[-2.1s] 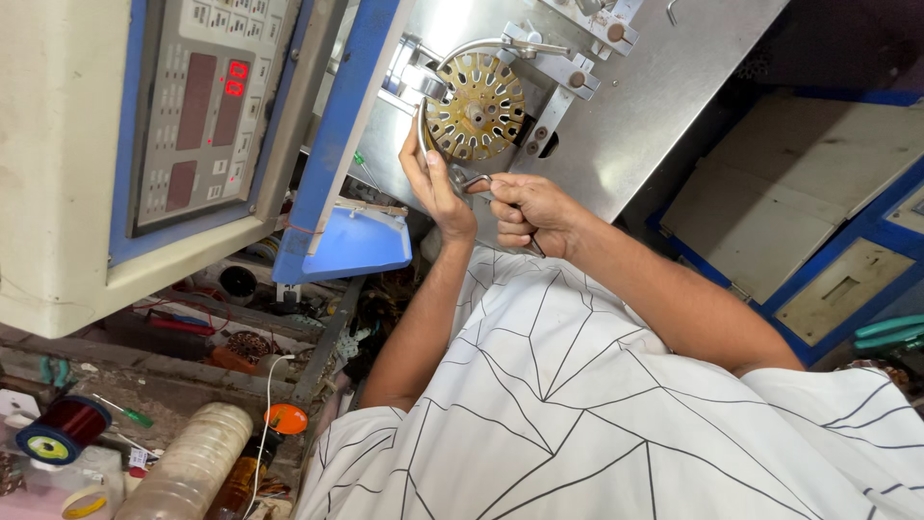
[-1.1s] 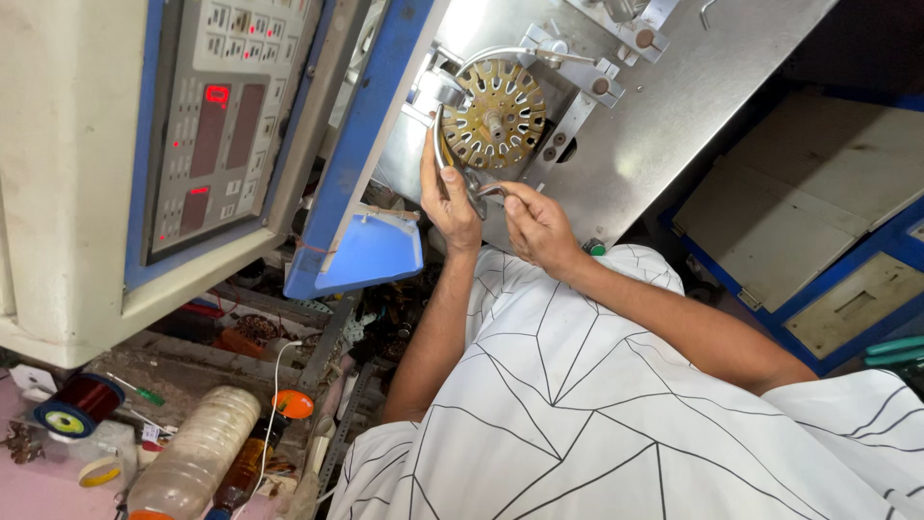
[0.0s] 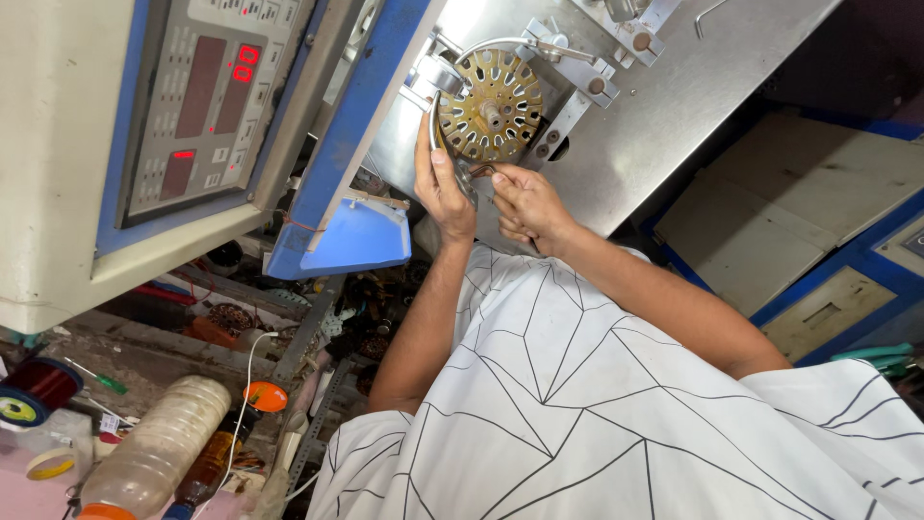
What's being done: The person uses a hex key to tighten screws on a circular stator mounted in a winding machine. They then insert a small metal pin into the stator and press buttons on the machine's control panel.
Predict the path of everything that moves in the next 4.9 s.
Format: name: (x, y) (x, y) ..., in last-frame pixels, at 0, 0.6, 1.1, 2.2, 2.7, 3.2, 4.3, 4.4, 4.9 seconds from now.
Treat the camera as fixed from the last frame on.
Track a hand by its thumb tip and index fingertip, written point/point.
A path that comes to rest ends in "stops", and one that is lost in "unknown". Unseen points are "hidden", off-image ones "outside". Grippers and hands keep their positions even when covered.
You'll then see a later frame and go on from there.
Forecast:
dark metal hex key: (505, 202) (488, 171) (490, 170) (495, 172) (508, 193) (513, 202) (494, 198) (491, 197) (493, 182)
left hand: (436, 155)/(426, 115) (440, 161)/(424, 114) (440, 164)/(424, 114) (448, 162)/(431, 112) (446, 151)/(427, 108) (433, 144)/(425, 108) (408, 158)/(420, 113) (407, 160)/(420, 113) (439, 193)/(430, 160)
right hand: (498, 177)/(475, 177) (495, 177)/(490, 165) (498, 176)/(487, 166) (502, 172)/(495, 165) (506, 172)/(490, 178) (503, 179)/(483, 183) (501, 197)/(478, 188) (501, 197)/(477, 193) (472, 195)/(471, 188)

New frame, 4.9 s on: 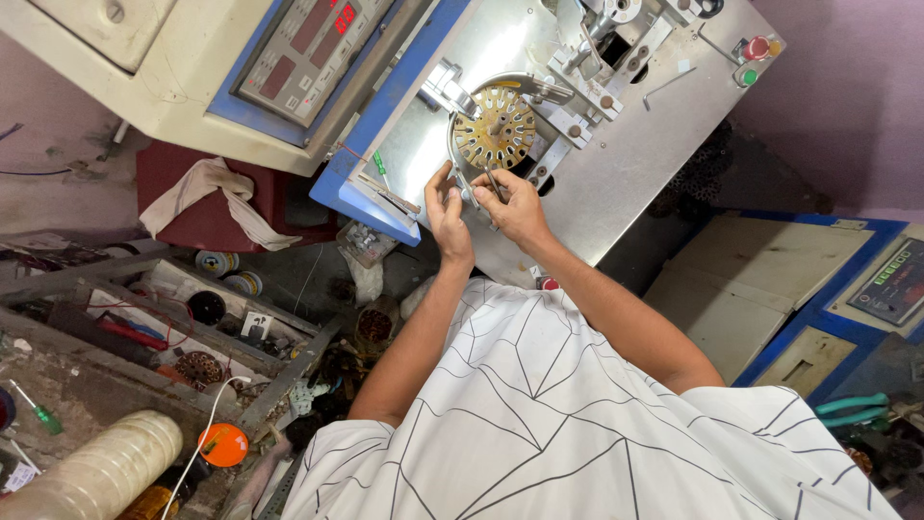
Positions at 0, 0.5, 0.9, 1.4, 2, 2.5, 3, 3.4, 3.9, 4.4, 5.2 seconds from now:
dark metal hex key: (495, 186) (493, 183) (512, 214) (512, 212) (516, 212) (478, 239) (459, 219) (459, 219) (459, 220) (428, 201) (398, 195)
left hand: (451, 188)/(447, 165) (459, 193)/(453, 176) (461, 193)/(458, 190) (460, 195)/(457, 199) (459, 194)/(466, 207) (472, 219)/(479, 220) (445, 193)/(448, 188) (443, 190)/(443, 187) (427, 171)/(439, 158) (413, 162)/(436, 143) (392, 166)/(428, 141)
right hand: (477, 193)/(477, 190) (495, 188)/(499, 179) (504, 181)/(482, 183) (502, 187)/(486, 184) (507, 188)/(498, 174) (482, 248)/(481, 238) (469, 235)/(474, 237) (469, 232)/(474, 235) (472, 228)/(472, 240) (430, 212)/(432, 194) (399, 203)/(388, 166)

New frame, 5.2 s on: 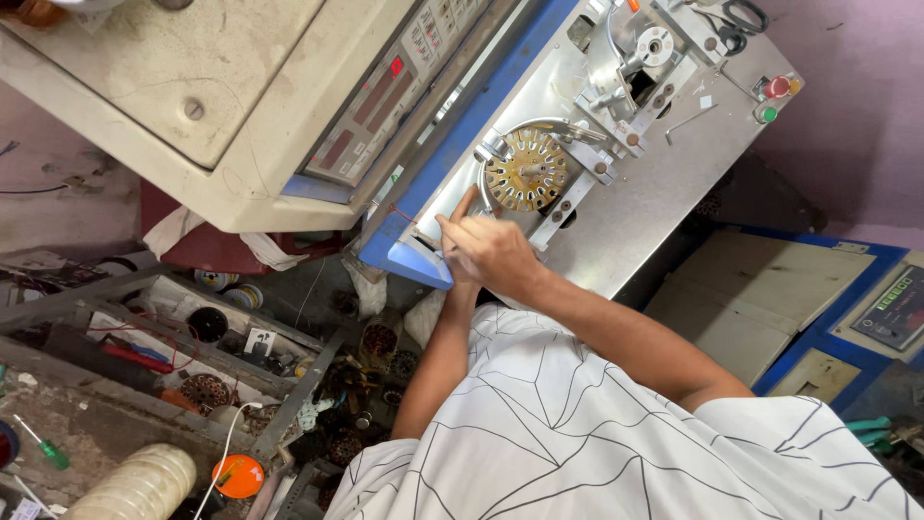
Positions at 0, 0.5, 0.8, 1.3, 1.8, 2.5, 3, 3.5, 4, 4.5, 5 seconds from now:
dark metal hex key: (453, 253) hidden hidden hidden hidden hidden hidden (532, 247) (526, 266) (515, 254) (513, 262)
left hand: (436, 216)/(469, 189) (430, 219)/(469, 195) (434, 220)/(474, 200) (456, 212)/(484, 191) (465, 216)/(485, 191) (473, 216)/(489, 190) (468, 214)/(500, 190) (478, 212)/(491, 201) (483, 206)/(486, 190) (463, 216)/(465, 203) (461, 215)/(459, 206)
right hand: (453, 259)/(445, 225) (441, 252)/(472, 201) (440, 248)/(478, 204) (473, 257)/(471, 244) (493, 254)/(482, 230) (472, 253)/(477, 243) (489, 257)/(472, 227) (528, 277)/(518, 263) (525, 281)/(524, 270) (508, 277)/(536, 253) (504, 279)/(533, 259)

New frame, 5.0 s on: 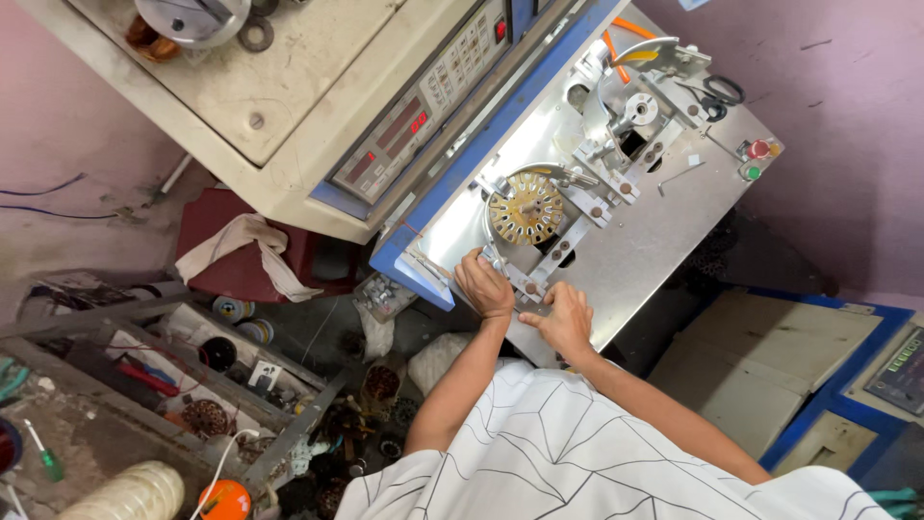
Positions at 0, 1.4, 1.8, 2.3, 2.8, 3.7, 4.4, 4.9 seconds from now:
dark metal hex key: (528, 302) (498, 294) (507, 289) (448, 305) (562, 343) (569, 291) (571, 267) (559, 245)
left hand: (484, 251)/(482, 244) (461, 257)/(465, 253) (467, 260)/(467, 258) (445, 310)/(446, 304) (542, 337)/(541, 331) (557, 280)/(556, 275) (571, 257)/(573, 257) (557, 233)/(557, 232)
right hand: (519, 318)/(548, 300) (549, 339)/(550, 311) (611, 324)/(611, 305) (627, 293)/(626, 280) (585, 359)/(571, 343) (587, 317)/(589, 310) (620, 230)/(616, 223) (525, 206)/(519, 181)

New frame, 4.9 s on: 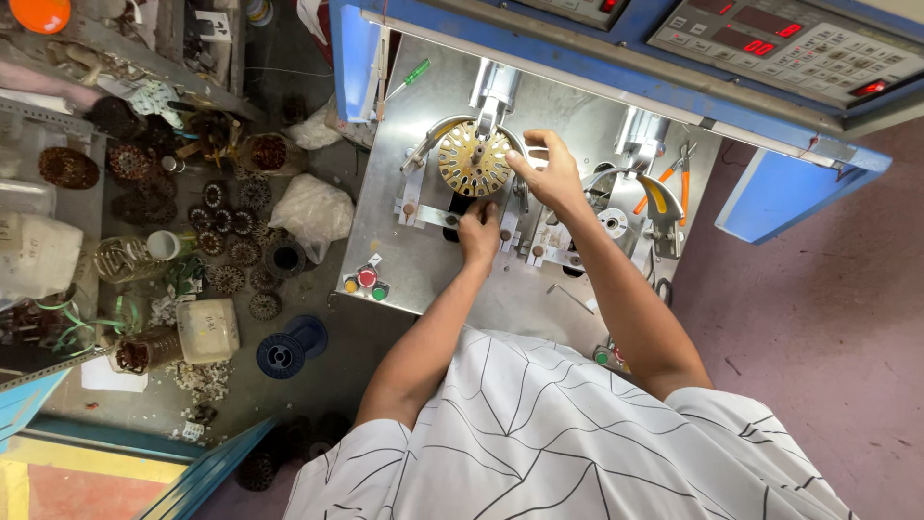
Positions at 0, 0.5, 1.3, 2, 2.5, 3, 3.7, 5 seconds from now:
dark metal hex key: (484, 212) hidden hidden hidden (529, 193) (540, 183) (540, 179) (514, 174)
left hand: (493, 204)/(493, 203) (510, 185)/(508, 175) (498, 185)/(505, 167) (533, 188)/(534, 199) (529, 156)/(536, 157) (510, 144)/(533, 138) (511, 146)/(544, 151) (510, 141)/(512, 141)
right hand: (509, 156)/(526, 136) (529, 132)/(529, 128) (564, 143)/(551, 141) (530, 191)/(509, 215) (525, 196)/(523, 200) (541, 197)/(536, 192) (552, 143)/(539, 182) (517, 168)/(520, 185)

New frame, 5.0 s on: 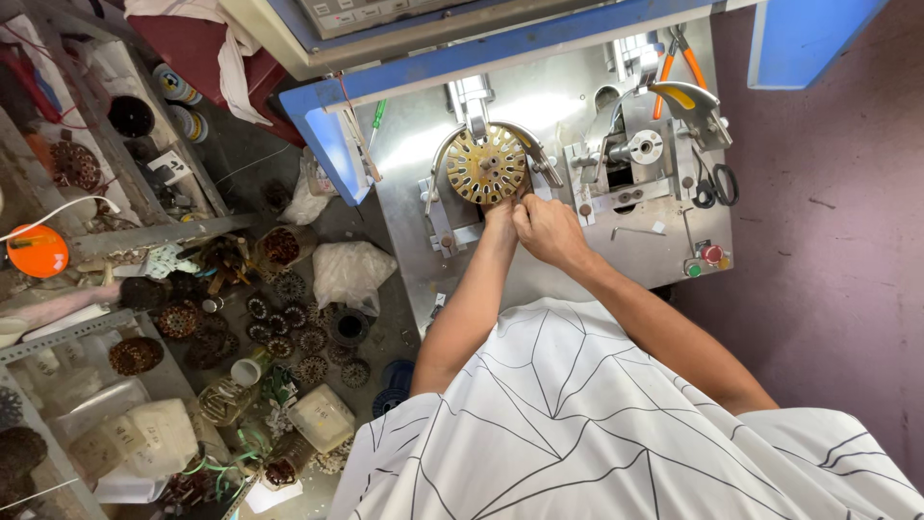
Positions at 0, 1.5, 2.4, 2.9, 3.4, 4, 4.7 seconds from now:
dark metal hex key: (518, 202) (512, 199) (519, 211) (520, 210) (523, 212) (523, 217) (522, 232)
left hand: (500, 166)/(502, 163) (493, 162)/(498, 160) (493, 162)/(507, 157) (499, 159)/(513, 154) (501, 159)/(510, 155) (492, 155)/(510, 153) (502, 191)/(511, 193)
right hand: (518, 207)/(529, 218) (514, 211)/(526, 219) (528, 231)/(536, 241) (527, 227)/(524, 240) (524, 220)/(525, 234) (530, 126)/(519, 110) (519, 103)/(499, 106)

